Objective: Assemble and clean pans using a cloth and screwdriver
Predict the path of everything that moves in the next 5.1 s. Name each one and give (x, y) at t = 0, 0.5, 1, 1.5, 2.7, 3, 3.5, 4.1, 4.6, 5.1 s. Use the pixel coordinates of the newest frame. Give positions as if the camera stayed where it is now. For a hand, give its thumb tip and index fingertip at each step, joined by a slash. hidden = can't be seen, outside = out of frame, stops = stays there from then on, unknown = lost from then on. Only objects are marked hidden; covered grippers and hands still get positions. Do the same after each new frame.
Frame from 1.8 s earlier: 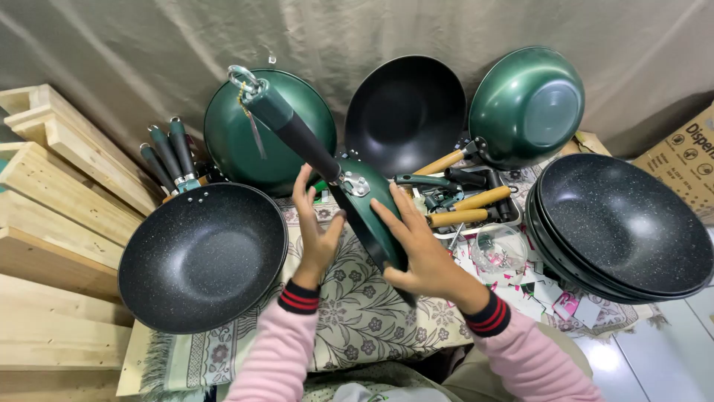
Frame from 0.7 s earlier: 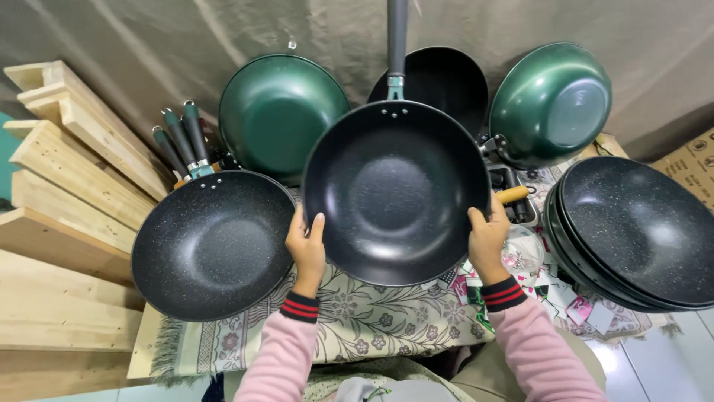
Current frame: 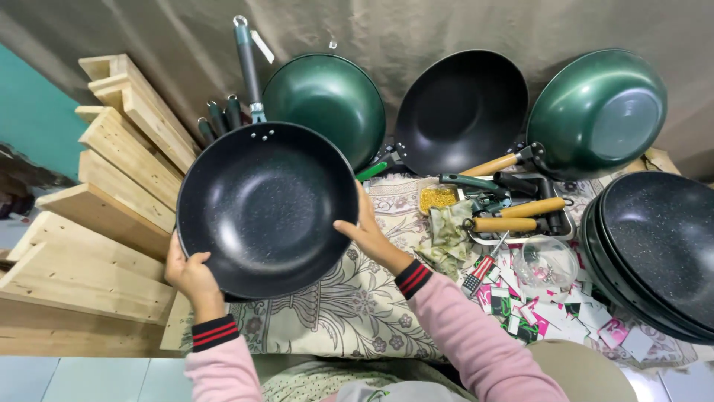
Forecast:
green wok with black handle: (268, 210) (246, 228) (257, 228) stops
green speckled wok without handle: (664, 248) (664, 248) (664, 248) (664, 248) outside outside (558, 198) (414, 267) (400, 270) (396, 279)
left hand: (212, 252)/(180, 223) (187, 264)/(161, 241) (293, 254)/(281, 236) (478, 240)/(483, 224) (614, 249)/(596, 258) (603, 232)/(582, 240) (446, 181)/(444, 151) (345, 223)/(350, 209) (385, 225)/(371, 205) (424, 230)/(418, 216)
right hand: (333, 223)/(355, 177) (310, 242)/(325, 205) (352, 297)/(340, 275) (532, 236)/(537, 220) outside outside (648, 228)/(666, 210) (486, 261)/(489, 267) (481, 242)/(479, 246) (481, 280)/(485, 286)

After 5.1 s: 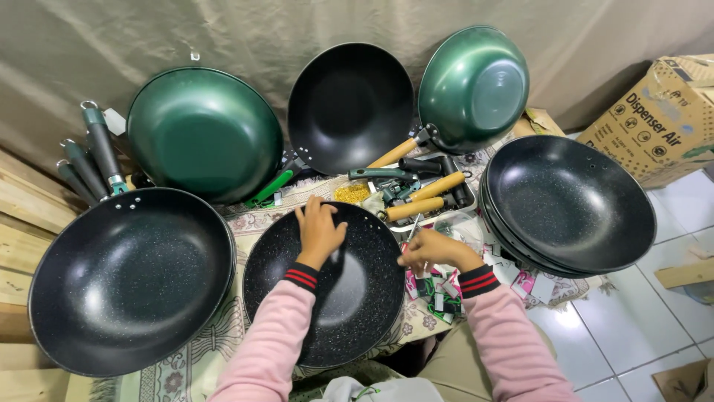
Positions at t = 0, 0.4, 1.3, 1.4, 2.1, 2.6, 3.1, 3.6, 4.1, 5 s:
wooden pan handle: (414, 208) (414, 208) (402, 211) (402, 206) (453, 164) (442, 168) (404, 187) (396, 182) stops
wooden pan handle: (437, 186) (437, 186) (437, 186) (437, 186) (432, 190) (429, 200) (456, 192) (441, 194) (439, 186) (442, 196)
left hand: (344, 225)/(335, 213) (375, 231)/(368, 226) (391, 219)/(390, 210) (395, 212)/(395, 200) (417, 217)/(419, 201) (419, 219)/(417, 215) (420, 227)/(413, 207) (419, 234)/(418, 206) (411, 231)/(401, 219) (400, 223)/(392, 200)
right hand: (403, 263)/(408, 268) (403, 277)/(406, 277) (408, 217)/(404, 202) (410, 212)/(409, 197) (443, 174)/(459, 159) (432, 174)/(441, 156) (420, 194)/(415, 166) (428, 212)/(433, 209) (423, 212)/(427, 204) (407, 199)/(407, 190)

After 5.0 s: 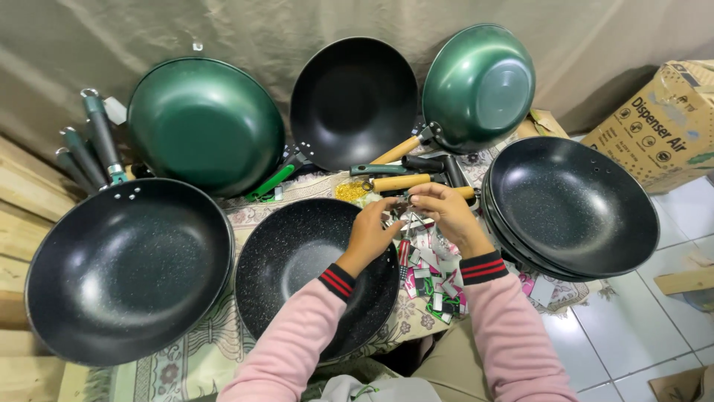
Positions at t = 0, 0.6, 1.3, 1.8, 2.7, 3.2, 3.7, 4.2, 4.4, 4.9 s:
green speckled wok without handle: (315, 277) (315, 277) (316, 276) (320, 272) (336, 265) (326, 267) (324, 266) stops
metal handle bracket: (403, 202) (373, 218) (395, 210) (411, 193) (374, 187) (353, 230) (333, 245) (329, 245) stops
left hand: (402, 223)/(395, 200) (368, 232)/(370, 221) (411, 282)/(376, 256) (392, 296)/(390, 266) (326, 249)/(315, 269) (313, 238)/(307, 257) (310, 234)/(308, 258) (309, 237)/(308, 261) stops
right hand: (410, 199)/(410, 190) (380, 214)/(380, 203) (395, 212)/(399, 204) (402, 198)/(403, 190) (379, 181)/(379, 178) (355, 225)/(356, 213) (338, 234)/(336, 229) (331, 238)/(333, 235) stops

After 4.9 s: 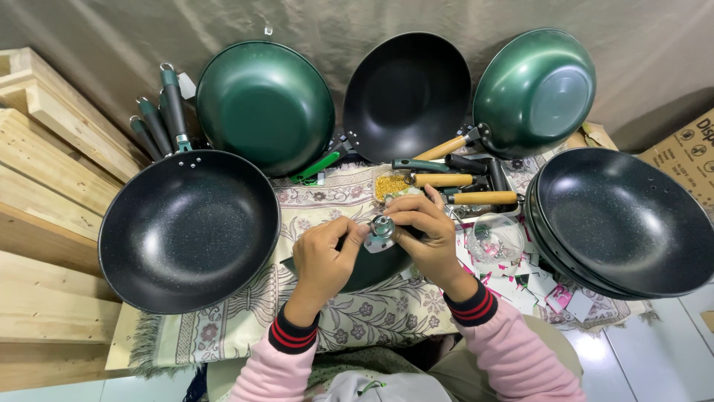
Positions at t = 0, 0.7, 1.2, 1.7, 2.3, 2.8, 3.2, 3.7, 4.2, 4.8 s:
green speckled wok without handle: (368, 255) (366, 253) (365, 253) (365, 249) (361, 207) (361, 199) (364, 201) (363, 203) (355, 210) (333, 230)
metal handle bracket: (379, 233) (374, 231) (377, 238) (377, 241) (341, 208) (339, 203) (343, 207) (345, 213) (356, 222) (358, 234)
left hand: (366, 224)/(358, 245) (367, 240)/(352, 244) (370, 246)/(354, 249) (372, 253)/(359, 255) (344, 224)/(332, 227) (342, 219)/(332, 227) (344, 222)/(334, 231) (346, 226)/(336, 234) (357, 234)/(343, 241) (358, 244)/(340, 250)
right hand: (382, 228)/(385, 224) (388, 228)/(384, 209) (384, 243)/(388, 219) (385, 245)/(391, 222) (485, 223)/(487, 214) (484, 233)/(484, 231) (487, 231)/(484, 235) (489, 232)/(487, 227) (456, 196)/(459, 192) (347, 225)/(346, 221)

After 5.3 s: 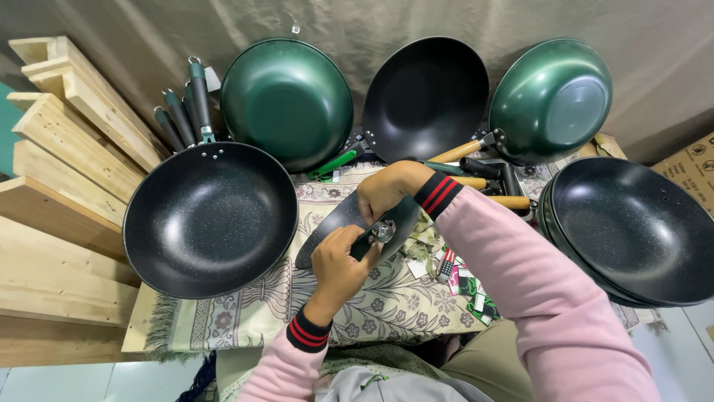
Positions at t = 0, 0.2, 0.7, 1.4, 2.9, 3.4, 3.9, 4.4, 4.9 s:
green speckled wok without handle: (355, 223) (356, 224) (356, 224) (356, 222) (354, 212) (359, 206) (367, 188) stops
metal handle bracket: (382, 231) (383, 233) (384, 233) (385, 233) (381, 233) (372, 218) (352, 204) stops
left hand: (382, 241)/(364, 248) (381, 242)/(365, 248) (381, 243)/(366, 248) (382, 242)/(367, 249) (379, 244)/(362, 251) (375, 227)/(363, 237) (361, 210)/(349, 232) (356, 208)/(347, 228) (360, 208)/(349, 234)
right hand: (375, 225)/(374, 230) (377, 226)/(376, 231) (377, 224)/(377, 231) (380, 226)/(378, 234) (383, 229)/(378, 228) (373, 210)/(368, 199) (489, 196)/(486, 188) (501, 246)/(497, 237) (504, 240)/(497, 237)

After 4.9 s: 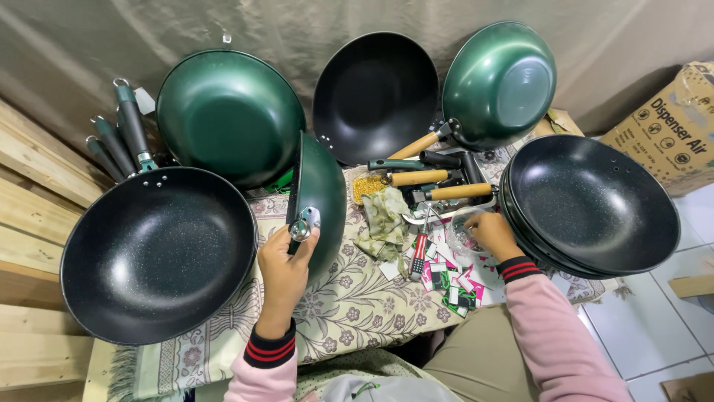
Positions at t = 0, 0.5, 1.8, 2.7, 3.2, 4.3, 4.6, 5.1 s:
metal handle bracket: (303, 224) (304, 227) (330, 242) (331, 244) (332, 245) (323, 241) (324, 243) (333, 251)
left hand: (314, 226)/(306, 254) (313, 227)/(307, 258) (335, 244)/(325, 271) (334, 247)/(323, 272) (337, 246)/(326, 273) (331, 242)/(315, 271) (330, 245)/(318, 272) (336, 249)/(323, 273)
right hand: (473, 229)/(466, 226) (462, 235)/(461, 234) (349, 246)/(354, 241) (341, 244)/(339, 241) (343, 242)/(338, 241) (338, 251)/(338, 242) (340, 245)/(338, 243) (320, 269)/(319, 226)

